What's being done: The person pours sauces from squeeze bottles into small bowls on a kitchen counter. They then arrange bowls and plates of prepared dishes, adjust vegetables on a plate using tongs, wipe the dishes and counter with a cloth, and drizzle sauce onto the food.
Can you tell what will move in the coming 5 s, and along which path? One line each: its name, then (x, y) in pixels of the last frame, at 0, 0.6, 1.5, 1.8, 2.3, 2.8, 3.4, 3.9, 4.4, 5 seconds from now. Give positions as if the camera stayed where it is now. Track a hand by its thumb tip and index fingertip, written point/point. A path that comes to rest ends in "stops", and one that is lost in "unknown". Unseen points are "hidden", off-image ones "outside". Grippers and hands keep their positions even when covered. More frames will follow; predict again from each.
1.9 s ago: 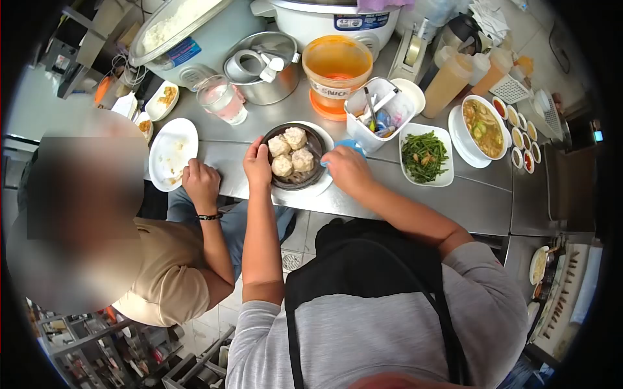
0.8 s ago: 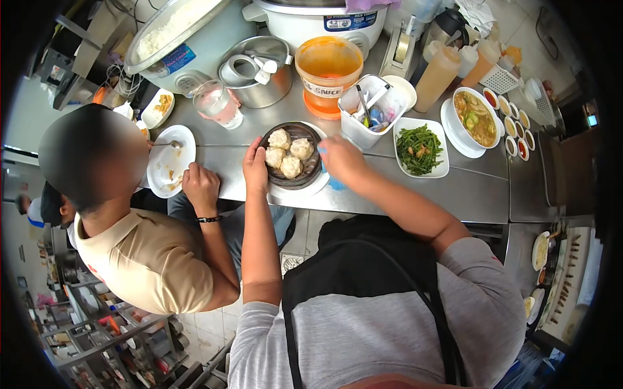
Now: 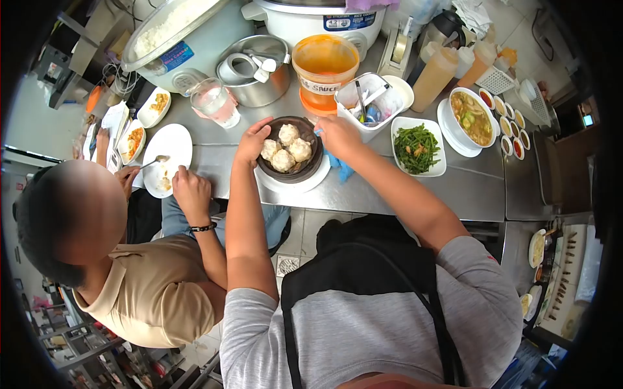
blue cloth: (338, 160) (340, 167) (346, 175) (343, 175) (348, 178) (338, 166) (326, 198) (369, 179) (368, 174) (368, 174)
clear squeeze bottle of dark sauce: (461, 63) (461, 63) (461, 63) (461, 63) (461, 63) (461, 63) (461, 63) (461, 63) (461, 63) (479, 52)
left hand: (269, 126)/(272, 119) (260, 149)/(251, 145) (259, 148)/(246, 149) (259, 148)/(247, 151) (269, 163)/(256, 173) (257, 145)/(258, 142) (271, 172)/(270, 171) (267, 168)/(267, 170) (354, 193)/(349, 183) (375, 176)/(370, 174)
right hand: (322, 131)/(319, 131) (331, 152)/(330, 147) (332, 176)/(322, 165) (332, 164)/(325, 159) (326, 169)/(321, 165) (335, 145)/(327, 138) (298, 208)/(296, 201) (358, 185)/(359, 164) (460, 72)/(478, 63) (471, 44)/(482, 38)

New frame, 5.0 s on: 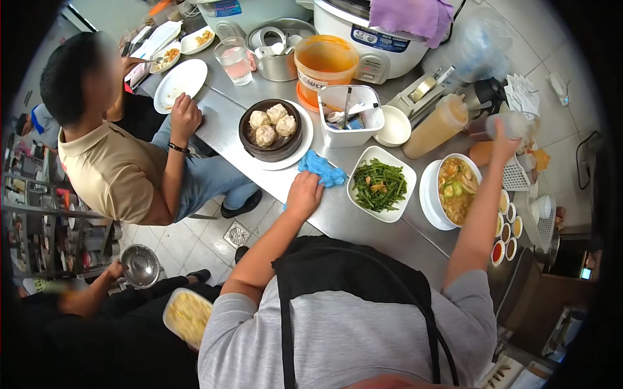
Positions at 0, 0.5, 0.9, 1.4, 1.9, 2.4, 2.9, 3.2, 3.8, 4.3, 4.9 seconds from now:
dark steamer basket of dumplings: (271, 129) (271, 129) (271, 129) (271, 129) (271, 129) (271, 129) (271, 129) (271, 131) (290, 140) (457, 283) (467, 310)
round white plate: (276, 135) (276, 135) (276, 135) (276, 135) (276, 135) (276, 135) (276, 135) (275, 135) (297, 146) (453, 282) (461, 309)
clear squeeze bottle of dark sauce: (498, 126) (344, 131) (330, 96) (328, 91) (452, 122) (483, 131) (474, 132) stops
left hand: (322, 186)/(318, 181) (318, 191)/(319, 177) (290, 192)/(296, 178) (279, 190)/(286, 178) (273, 182)/(280, 169) (264, 189)/(263, 176) (230, 114)/(230, 116) (240, 108)/(251, 110) (263, 93)/(268, 82) (460, 258)/(462, 248) (479, 292)/(478, 284)
right hand: (497, 117)/(513, 119) (346, 145)/(343, 106) (310, 104)/(303, 89) (309, 104)/(299, 88) (435, 129)/(462, 100) (474, 125)/(490, 122) (370, 167)/(360, 164) (290, 159)/(291, 158) (315, 193)/(327, 156) (447, 315)/(459, 296) (453, 334)/(454, 328)

